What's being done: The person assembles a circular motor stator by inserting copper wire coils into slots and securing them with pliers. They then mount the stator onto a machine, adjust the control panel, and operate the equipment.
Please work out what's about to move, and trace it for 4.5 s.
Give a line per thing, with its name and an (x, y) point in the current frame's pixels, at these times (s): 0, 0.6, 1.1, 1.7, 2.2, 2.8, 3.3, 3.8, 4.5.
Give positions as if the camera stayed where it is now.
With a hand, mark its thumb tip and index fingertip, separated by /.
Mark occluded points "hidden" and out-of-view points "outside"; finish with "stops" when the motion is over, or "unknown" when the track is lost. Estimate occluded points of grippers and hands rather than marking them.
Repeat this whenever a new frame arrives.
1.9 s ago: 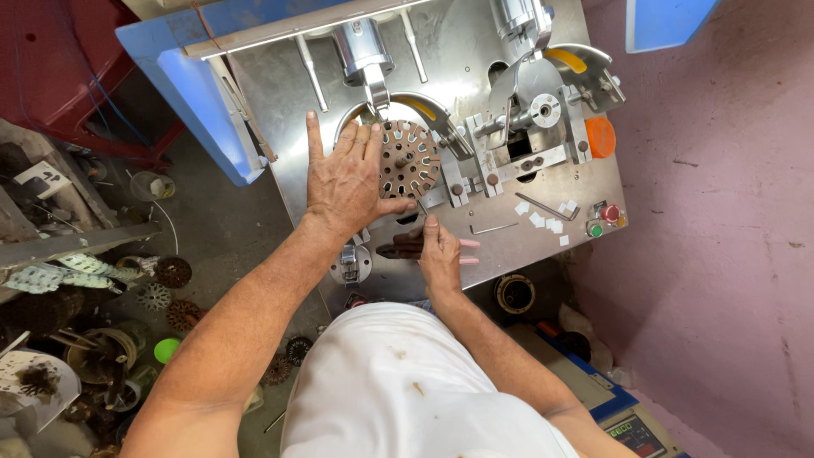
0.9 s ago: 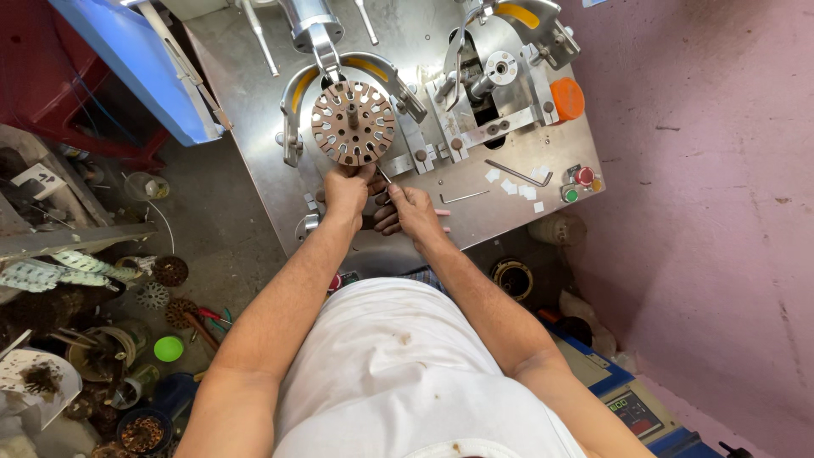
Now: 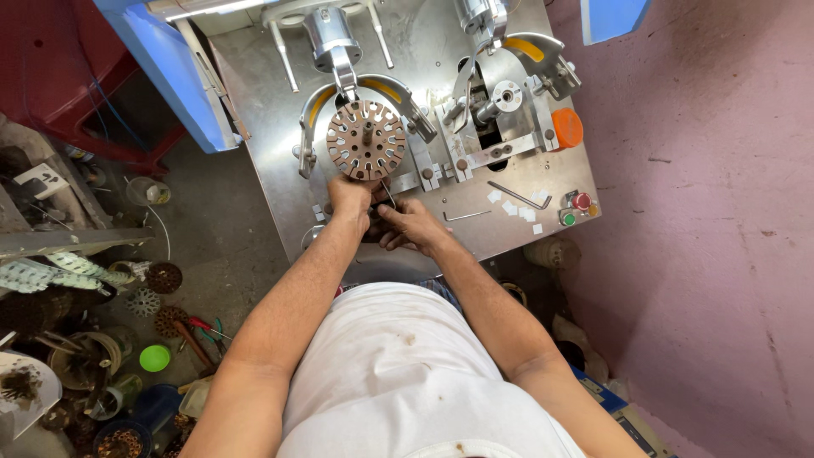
steel hex key: (388, 195) (407, 197) (418, 205) (419, 201) (414, 198) (409, 180) (404, 183) stops
left hand: (376, 175)/(374, 167) (373, 173)/(352, 159) (373, 168)/(351, 156) (370, 175)/(366, 166) (369, 173)/(357, 165) (370, 172)/(363, 165) (369, 169)/(362, 165) (367, 167)/(361, 163) (368, 168)/(357, 159)
right hand: (382, 208)/(379, 218) (409, 214)/(422, 219) (423, 228)/(433, 240) (427, 215)/(424, 224) (437, 211)/(428, 207) (423, 193)/(414, 187) (411, 194)/(407, 184) (404, 196)/(405, 183) (401, 191)/(393, 186)

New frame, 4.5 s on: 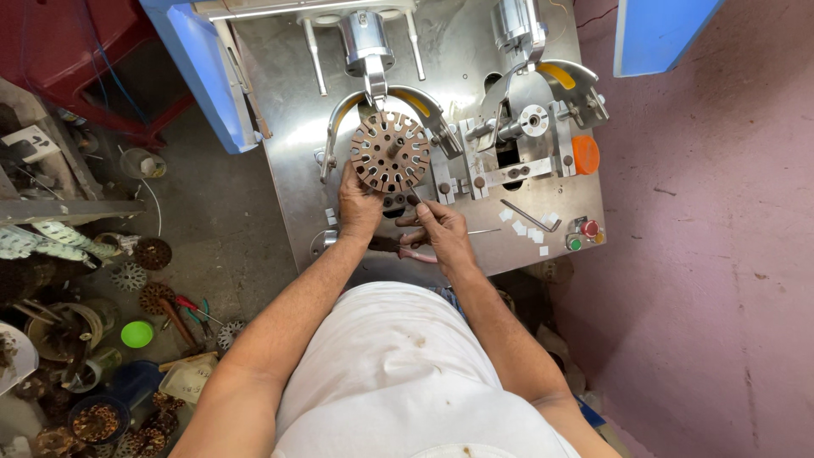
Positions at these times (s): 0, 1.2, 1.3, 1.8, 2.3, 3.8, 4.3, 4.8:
steel hex key: (416, 196) (416, 204) (416, 204) (416, 204) (414, 200) (415, 216) (392, 229) (392, 229)
pink-handled pliers: (408, 248) (405, 256) (417, 255) (448, 256) (444, 252) (457, 264) (453, 245) (437, 219)
left hand: (387, 179)/(376, 168) (403, 182)/(402, 174) (402, 183)/(402, 174) (402, 182)/(404, 175) (402, 182)/(403, 175) (411, 209)/(409, 200) (365, 187)/(358, 183) (377, 167)/(372, 168)
right hand: (420, 206)/(410, 199) (422, 281)/(431, 266) (423, 284)/(441, 272) (446, 276)/(453, 254) (442, 268)/(457, 256) (459, 285)/(478, 280) (480, 263)/(477, 239) (448, 230)/(450, 192)

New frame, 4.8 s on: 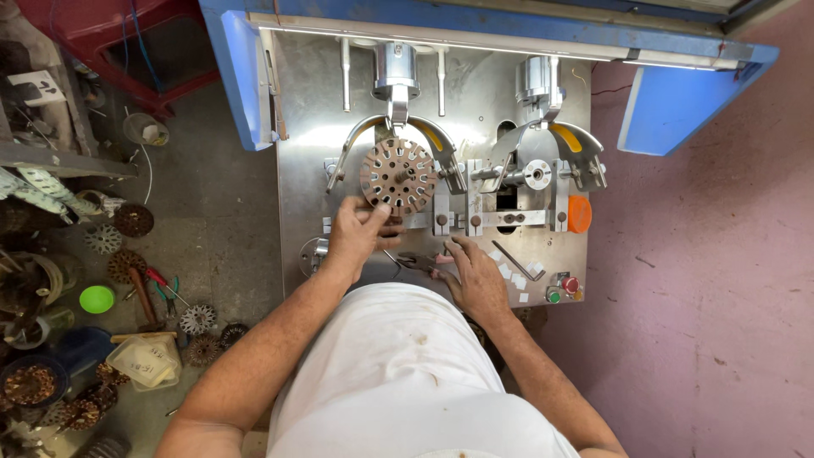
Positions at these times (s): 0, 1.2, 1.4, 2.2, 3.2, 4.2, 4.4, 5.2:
left hand: (385, 205)/(380, 203) (374, 203)/(373, 190) (382, 210)/(378, 194) (356, 174)/(373, 176) (354, 169)/(378, 169) (388, 187)/(375, 169) stops
right hand: (441, 277)/(451, 240) (391, 192)/(393, 176) (396, 192)/(395, 176) (392, 189)/(393, 170) stops

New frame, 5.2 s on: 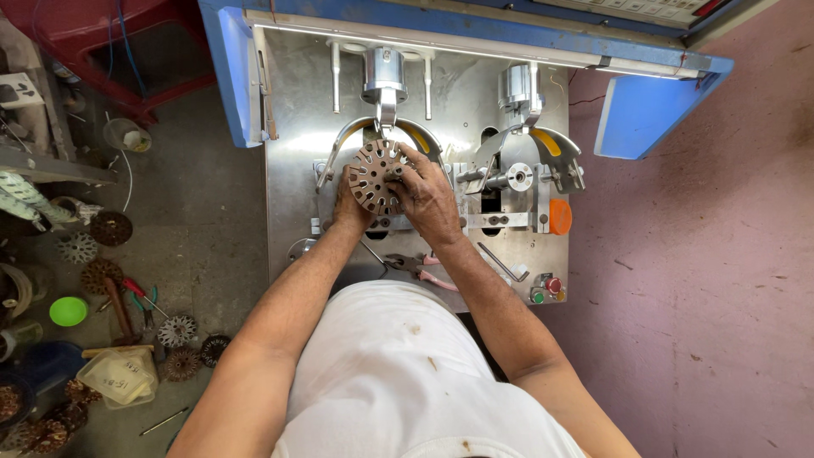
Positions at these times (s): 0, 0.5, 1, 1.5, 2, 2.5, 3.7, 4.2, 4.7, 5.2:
round slotted motor stator with shaft: (382, 177) (381, 177) (380, 179) (381, 178) (381, 177) (381, 174) (336, 171) (345, 179) (353, 188) (361, 196)
left hand: (384, 192)/(362, 169) (381, 194)/(365, 174) (381, 190)/(360, 171) (379, 192)/(361, 168) (382, 190)/(363, 171) (387, 194)/(364, 166) (348, 199)/(340, 177) unknown
right hand: (389, 188)/(389, 170) (388, 188)/(389, 171) (388, 185)/(388, 169) (388, 186)/(388, 169) (390, 186)/(389, 169) (403, 170)/(405, 156) outside outside outside outside

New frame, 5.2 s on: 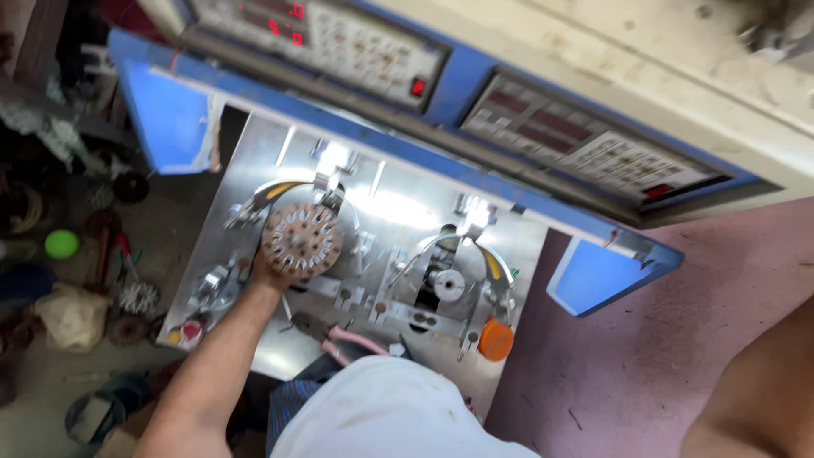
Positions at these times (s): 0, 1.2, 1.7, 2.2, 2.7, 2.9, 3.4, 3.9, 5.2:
round slotted motor stator with shaft: (301, 239) (311, 226) (314, 227) (316, 226) (315, 227) (316, 227) (319, 225) stops
left hand: (311, 252)/(312, 226) (316, 244)/(306, 214) (317, 248)/(298, 213) (314, 243)/(299, 216) (311, 241)/(297, 216) (312, 242)/(297, 218) (314, 242)/(299, 215) (314, 242)/(298, 217) (310, 235)/(296, 217)
right hand: (756, 134)/(775, 123) (298, 142)/(337, 72) (317, 151)/(347, 77) (321, 155)/(345, 81) (321, 161)/(344, 85) stops

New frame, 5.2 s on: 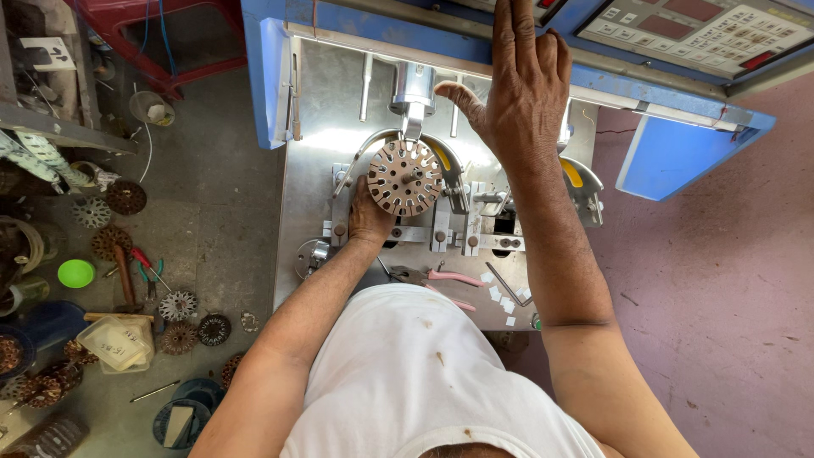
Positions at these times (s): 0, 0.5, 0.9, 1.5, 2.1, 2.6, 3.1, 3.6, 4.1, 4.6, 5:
left hand: (397, 195)/(376, 180) (396, 197)/(380, 180) (394, 195)/(380, 177) (400, 192)/(379, 170) (400, 190)/(380, 169) (400, 191)/(382, 168) (399, 191)/(378, 167) (397, 194)/(387, 174) (400, 212)/(382, 178) (370, 240)/(365, 221) (348, 223)/(345, 211)
right hand: (449, 105)/(511, 5) (451, 104)/(513, 10) (424, 192)/(442, 149) (401, 223)/(431, 163) (401, 223)/(431, 163) (401, 222)/(431, 162) (448, 73)/outside (443, 95)/outside stops

